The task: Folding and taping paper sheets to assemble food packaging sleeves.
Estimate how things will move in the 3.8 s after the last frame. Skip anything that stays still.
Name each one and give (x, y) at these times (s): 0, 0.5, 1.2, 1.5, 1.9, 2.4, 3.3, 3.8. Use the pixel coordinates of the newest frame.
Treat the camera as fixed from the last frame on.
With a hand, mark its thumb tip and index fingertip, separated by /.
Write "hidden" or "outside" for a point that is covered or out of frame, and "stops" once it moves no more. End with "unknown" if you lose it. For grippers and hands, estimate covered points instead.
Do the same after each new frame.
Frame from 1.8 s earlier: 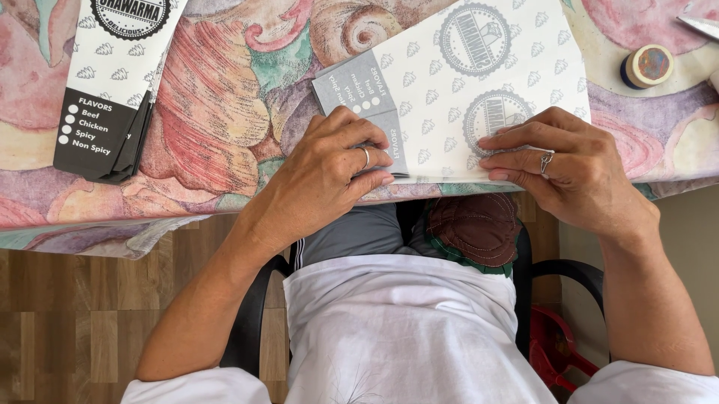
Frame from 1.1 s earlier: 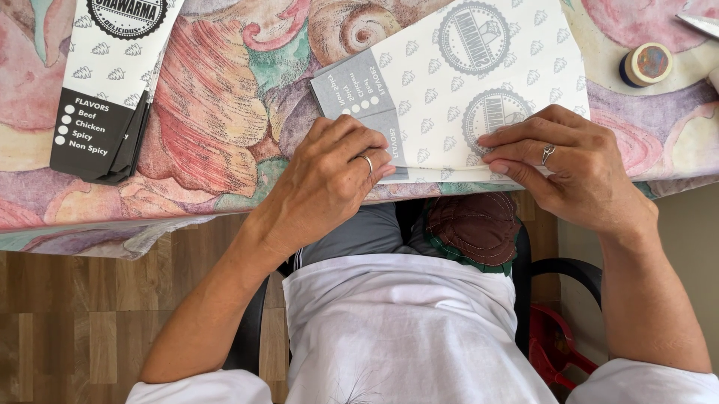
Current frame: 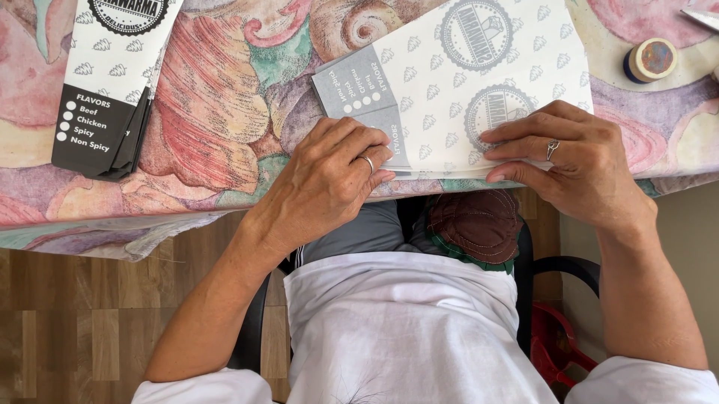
left hand: (391, 166)/(380, 159) (390, 164)/(381, 159) (393, 181)/(384, 157) (393, 165)/(382, 157) (397, 168)/(385, 153) (389, 155)/(380, 163) (359, 172)/(343, 166) (355, 161)/(346, 162)
right hand: (489, 170)/(490, 158) (491, 163)/(489, 158) (490, 160)/(489, 156) (490, 160)/(490, 156) (484, 159)/(485, 159) (416, 171)/(429, 159) (427, 155)/(416, 159) (428, 157)/(417, 162)

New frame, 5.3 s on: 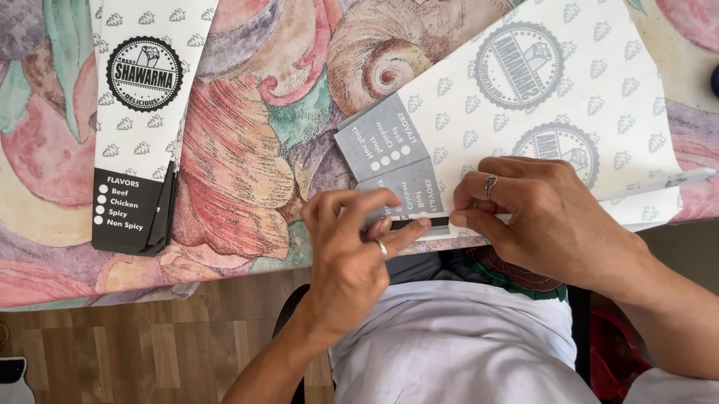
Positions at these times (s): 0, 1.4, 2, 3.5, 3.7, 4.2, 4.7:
printed shawarma paper sleeve sheet: (517, 129) (526, 134) (534, 134) (544, 141) (540, 144) stops
small round jar with cream lid: (715, 81) (715, 81) (715, 81) outside (709, 127) (688, 217) (571, 225)
left hand: (379, 236)/(406, 232) (461, 261)/(504, 218) (414, 229)/(552, 214) (419, 242)/(556, 222) (418, 241)/(556, 222) (416, 237)/(559, 222) (421, 241)/(554, 218)
right hand: (454, 210)/(465, 213) (538, 207)/(567, 203) (587, 204)/(587, 206) outside (683, 136)/(718, 143) (645, 240)/(674, 226) (582, 246)/(595, 228)

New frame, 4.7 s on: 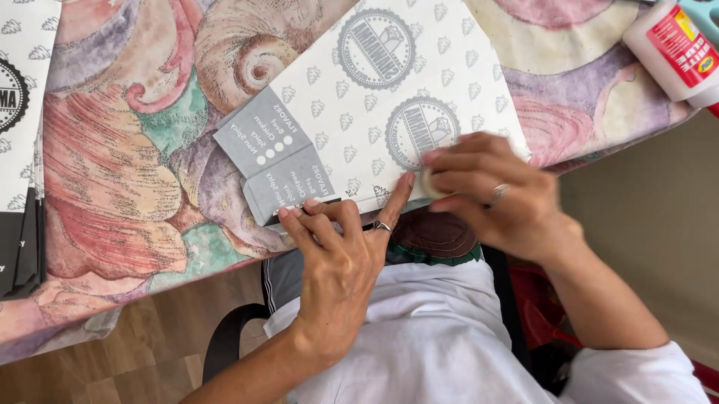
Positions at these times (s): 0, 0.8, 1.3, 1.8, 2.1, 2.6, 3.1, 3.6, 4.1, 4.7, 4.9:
printed shawarma paper sleeve sheet: (385, 108) (373, 111) (361, 121) (365, 120) (370, 121) (369, 122) (363, 126) (360, 124) (372, 104) (363, 98) (363, 99)
small round jar with cream lid: (436, 182) (350, 211) (315, 215) (375, 208) (215, 236) (200, 221) (196, 212) stops
left hand: (307, 219)/(414, 176) (315, 221)/(334, 202) (326, 224)/(325, 203) (373, 213)/(360, 191) (246, 229)/(217, 214) (216, 225)/(182, 210) (273, 219)/(278, 231) (318, 211)/(299, 219) (338, 239)/(316, 215) (338, 232)/(314, 213) (332, 236)/(310, 219)
right hand: (446, 199)/(452, 181) (361, 232)/(353, 205) (332, 234)/(302, 165) (389, 211)/(388, 200) (391, 205)/(387, 201) (387, 209)/(383, 199) (401, 179)/(384, 196) (378, 191)/(385, 193) (393, 170)/(406, 179) (370, 169)/(385, 178) (368, 169)/(384, 177)

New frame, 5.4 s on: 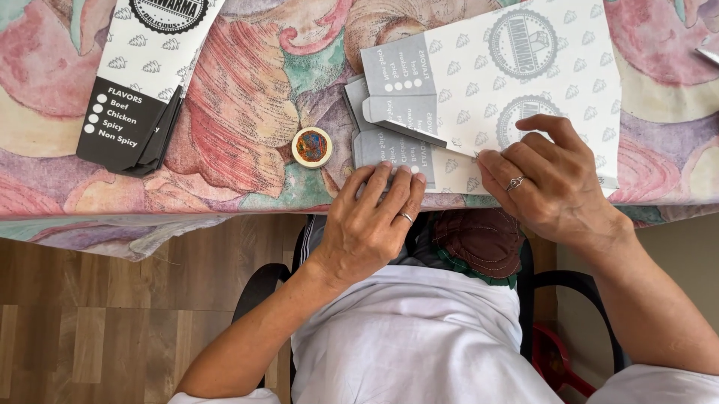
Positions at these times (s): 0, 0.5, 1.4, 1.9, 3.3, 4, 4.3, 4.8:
printed shawarma paper sleeve sheet: (500, 86) (495, 82) (485, 102) (491, 117) (505, 118) stops
left hand: (413, 182)/(417, 180) (436, 176)/(427, 136) (443, 183)/(419, 138) (445, 178)/(421, 145) (400, 123)/(412, 139) (423, 131)/(416, 161) (411, 133)/(425, 145) (441, 141)/(441, 158)
right hand: (479, 153)/(490, 160) (469, 143)/(477, 156) (488, 19)/(487, 16) (470, 148)/(464, 148) (561, 172)/(565, 171) (585, 180)/(587, 174) (580, 178)/(591, 176) (591, 173)/(589, 173)

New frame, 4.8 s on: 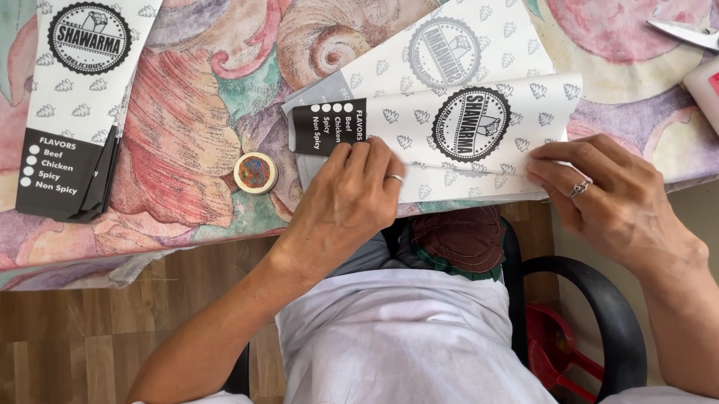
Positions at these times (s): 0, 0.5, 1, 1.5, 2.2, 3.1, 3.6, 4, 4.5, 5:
printed shawarma paper sleeve sheet: (440, 128) (425, 132) (404, 135) (394, 132) (403, 132) (417, 133) (441, 133) (442, 126) (426, 124) (420, 128)
small round jar with cream lid: (255, 173) (255, 173) (255, 173) (320, 137) (337, 106) (497, 81) (604, 90) (599, 81) (315, 110) (548, 85)
left hand: (374, 155)/(378, 171) (381, 159)/(396, 154) (366, 173)/(427, 146) (365, 179)/(383, 157) (372, 181)/(418, 158) (357, 173)/(435, 154) (372, 176)/(446, 153) (382, 179)/(446, 151) (374, 183)/(438, 155) (363, 175)/(436, 152)
right hand: (537, 168)/(534, 168) (544, 174)/(509, 170) (519, 144)/(485, 154) (313, 159)/(291, 138) (341, 126)/(326, 111) (491, 101)/(485, 85) (526, 185)/(528, 178) (580, 94)/(601, 72) (322, 129)/(323, 118) (547, 112)/(550, 85)

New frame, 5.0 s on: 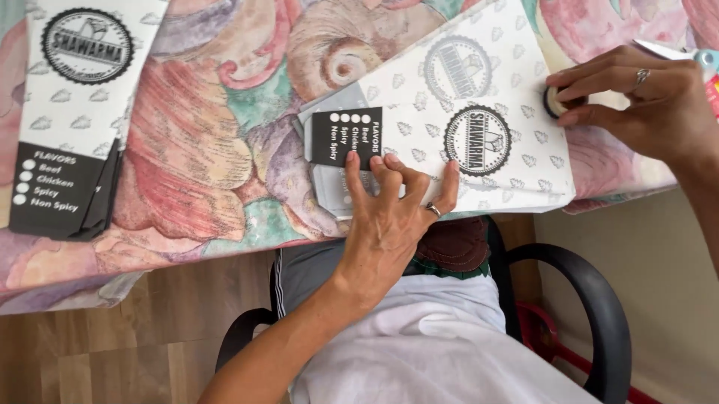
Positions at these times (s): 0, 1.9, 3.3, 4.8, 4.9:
printed shawarma paper sleeve sheet: (447, 140) (93, 97) (98, 122) stops
small round jar with cream lid: (561, 100) hidden (617, 102) stops
printed shawarma paper sleeve sheet: (438, 88) (438, 88) (455, 126) (457, 132) (456, 132)
left hand: (377, 183)/(455, 162) (145, 127)/(58, 113) (356, 214)/(339, 181) (360, 218)/(338, 191) (359, 216)/(339, 191)

